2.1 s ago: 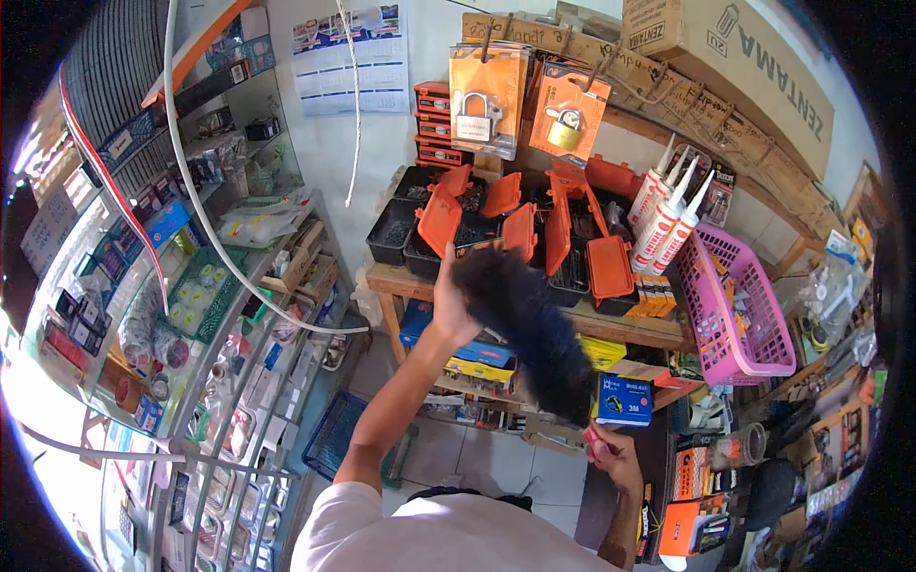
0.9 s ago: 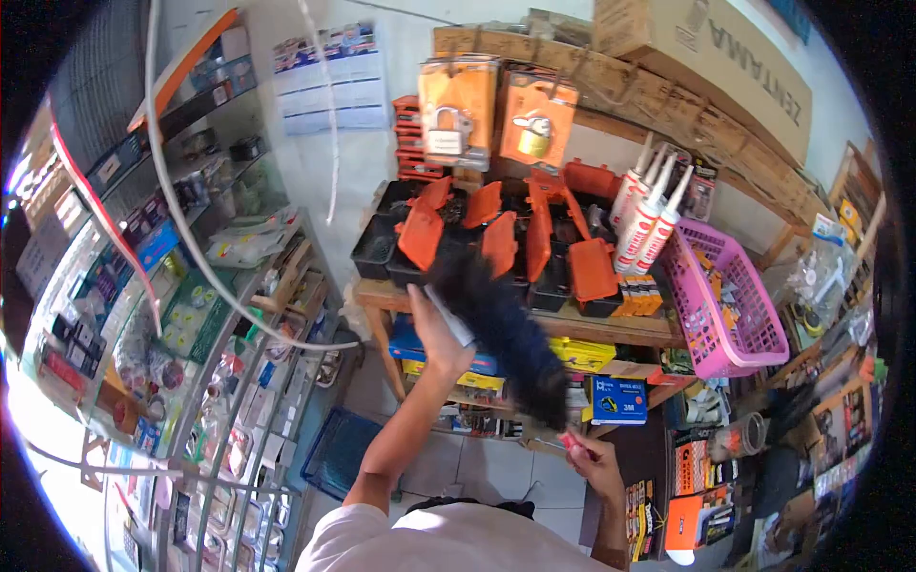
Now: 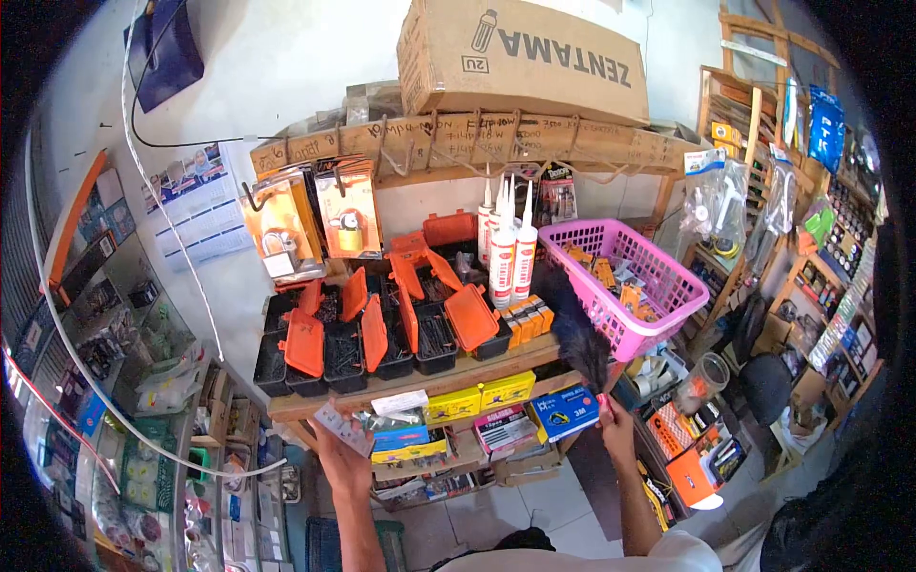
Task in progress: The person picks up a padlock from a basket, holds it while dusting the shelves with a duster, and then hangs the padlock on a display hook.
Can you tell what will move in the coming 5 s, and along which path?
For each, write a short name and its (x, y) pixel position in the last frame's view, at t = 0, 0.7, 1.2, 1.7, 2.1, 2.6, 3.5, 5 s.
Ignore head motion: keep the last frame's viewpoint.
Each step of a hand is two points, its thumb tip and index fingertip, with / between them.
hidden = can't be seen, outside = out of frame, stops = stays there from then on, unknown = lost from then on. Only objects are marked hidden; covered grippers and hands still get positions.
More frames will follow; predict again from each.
brass padlock on orange card: (343, 428) (385, 427) (392, 436) (425, 392) (345, 228) (344, 225) (342, 231) hidden
left hand: (308, 421)/(332, 400) (365, 419)/(367, 408) (369, 424)/(373, 410) (403, 373)/(400, 366) (338, 274)/(326, 231) (343, 267)/(323, 225) (336, 273)/(348, 258) (658, 366)/(658, 332)
right hand: (601, 407)/(602, 393) (589, 359)/(591, 346) (595, 388)/(623, 361) (456, 407)/(460, 391) (370, 248)/(367, 261) (366, 239)/(359, 256) (359, 254)/(366, 271) (654, 319)/(650, 310)

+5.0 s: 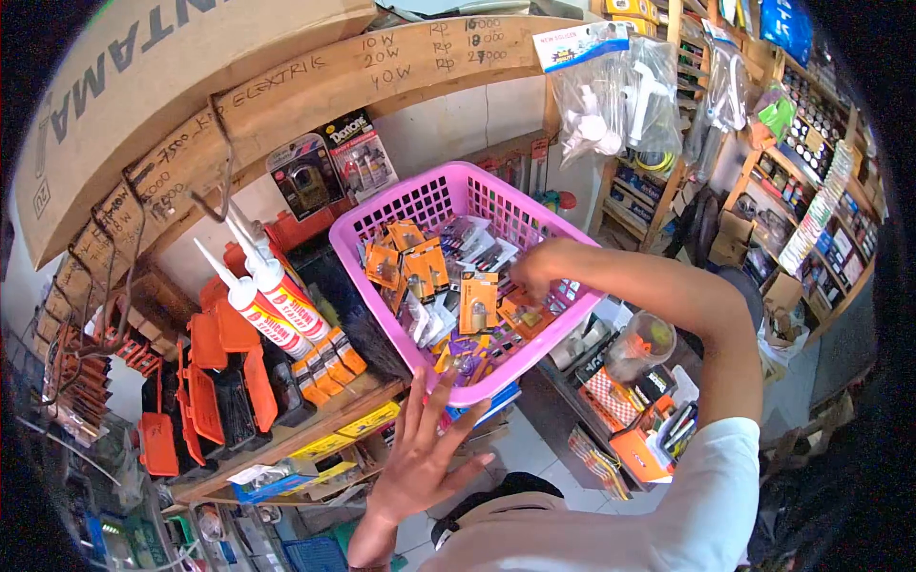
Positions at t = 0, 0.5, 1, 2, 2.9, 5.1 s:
black feather duster with pink handle: (375, 340) (375, 340) (375, 340) (376, 345) (348, 425) (244, 532)
brass padlock on orange card: (527, 315) (527, 315) (533, 311) (315, 524) (235, 529) (171, 515)
left hand: (489, 456)/(486, 404) (495, 444)/(489, 405) (487, 451)/(481, 413) (262, 516)/(329, 507) (208, 525)/(225, 515) (169, 535)/(167, 517)
right hand: (531, 312)/(530, 291) (546, 305)/(535, 282) (555, 297)/(562, 279) (438, 426)/(447, 404) (386, 519)/(386, 520) (333, 564)/(335, 557)

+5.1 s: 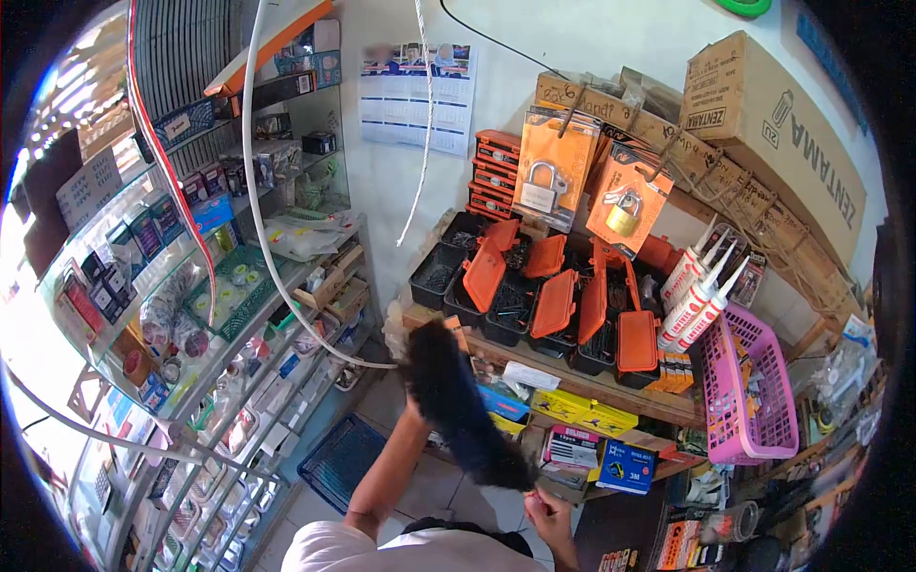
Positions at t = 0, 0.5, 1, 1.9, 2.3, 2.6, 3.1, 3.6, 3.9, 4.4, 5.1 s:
black feather duster with pink handle: (464, 409) (454, 416) (453, 420) (501, 415) (474, 428) (465, 418) (469, 402) (465, 401) (676, 406) (696, 394) (698, 389)
brass padlock on orange card: (455, 335) (449, 338) (444, 345) (436, 356) (443, 345) (457, 344) (408, 353) (431, 360) (444, 363) (450, 372) (461, 385)
left hand: (425, 345)/(466, 335) (421, 356)/(460, 346) (434, 361)/(442, 338) (402, 344)/(447, 326) (411, 343)/(451, 328) (451, 351)/(466, 338) (393, 342)/(440, 323) (425, 338)/(448, 320) (413, 343)/(448, 334) (420, 349)/(456, 342) (453, 367)/(474, 356)
right hand: (527, 499)/(524, 494) (526, 501)/(521, 496) (526, 501)/(519, 498) (533, 509)/(526, 506) (522, 513)/(515, 514) (525, 502)/(517, 506) (516, 490)/(508, 490) (517, 490)/(516, 481) (608, 489)/(600, 490) (680, 460)/(696, 450) (679, 447)/(710, 430)

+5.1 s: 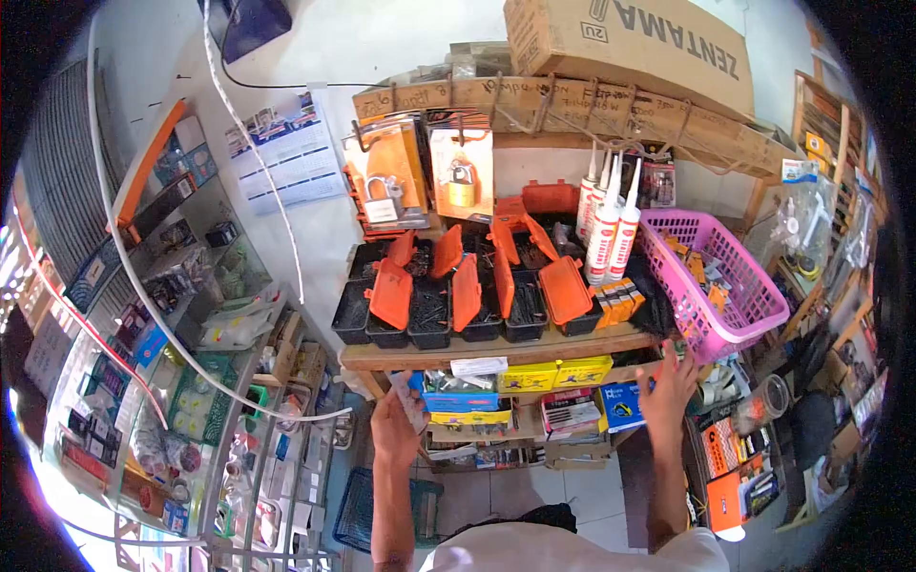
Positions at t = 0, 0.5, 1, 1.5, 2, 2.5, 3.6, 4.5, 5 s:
black feather duster with pink handle: (651, 303) (651, 303) (651, 303) (651, 303) (651, 303) (651, 303) (651, 303) (654, 345) (523, 411)
brass padlock on orange card: (408, 402) (479, 230) (461, 180) stops
small padlock on narrow orange card: (717, 299) (717, 299) (717, 299) (717, 299) (717, 299) (725, 289) (622, 333) (581, 376) (463, 366)
left hand: (392, 390)/(408, 372) (511, 268)/(421, 197) (496, 228)/(451, 150) (510, 261)/(479, 183) (649, 314)/(614, 213) (698, 361)/(706, 294) (627, 300)/(646, 319) (570, 345)/(599, 352) (470, 380)/(493, 357)
right hand: (654, 368)/(677, 339) (483, 266)/(472, 261) (470, 175)/(459, 203) (519, 286)/(521, 278) (727, 243)/(725, 243) (728, 285)/(730, 285) (695, 392)/(667, 386) (642, 434)/(638, 443) (571, 463)/(563, 466)

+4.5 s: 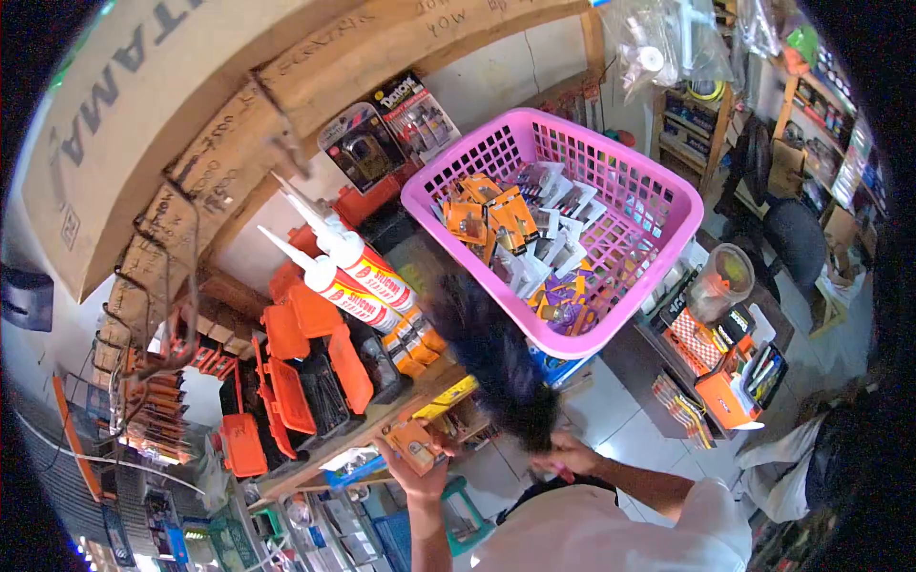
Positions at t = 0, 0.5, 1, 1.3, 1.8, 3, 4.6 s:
black feather duster with pink handle: (495, 360) (394, 488) (372, 552) (377, 539) (369, 524) (350, 518) (387, 473)
small padlock on narrow orange card: (417, 448) (321, 479) (308, 495) (300, 503) (288, 517) hidden (331, 430)
left hand: (375, 438)/(416, 422) (322, 499)/(333, 465) (333, 520)/(342, 507) (319, 531)/(326, 507) (276, 538)/(284, 510) (310, 480)/(309, 464) (325, 453)/(326, 419)
right hand: (534, 459)/(537, 464) (475, 506)/(474, 505) (444, 545)/(431, 534) (453, 536)/(444, 525) (450, 520)/(442, 514) (443, 507)/(425, 502) (483, 495)/(477, 488)

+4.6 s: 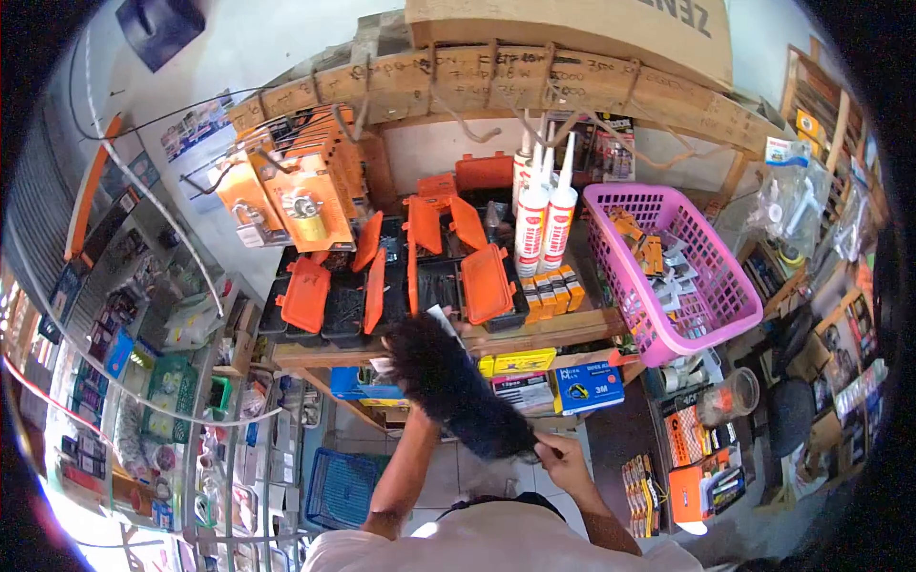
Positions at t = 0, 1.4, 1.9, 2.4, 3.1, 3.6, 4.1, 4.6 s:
black feather duster with pink handle: (458, 392) (597, 284) (591, 273) (591, 300) stops
small padlock on narrow orange card: (441, 323) (452, 384) (375, 425) (356, 404) (271, 285) (359, 224) (232, 242) (254, 253)
left hand: (447, 335)/(438, 312) (395, 360)/(443, 337) (340, 398)/(385, 369) (395, 380)/(383, 342) (397, 170)/(351, 128) (376, 126)/(367, 152) (401, 221)/(363, 157) (357, 248)/(345, 175)
right hand: (531, 449)/(527, 442) (611, 332)/(614, 307) (596, 325)/(602, 294) (422, 444)/(412, 396) (456, 224)/(441, 208) (498, 200)/(483, 180) (373, 199)/(376, 204) (368, 211)/(369, 220)

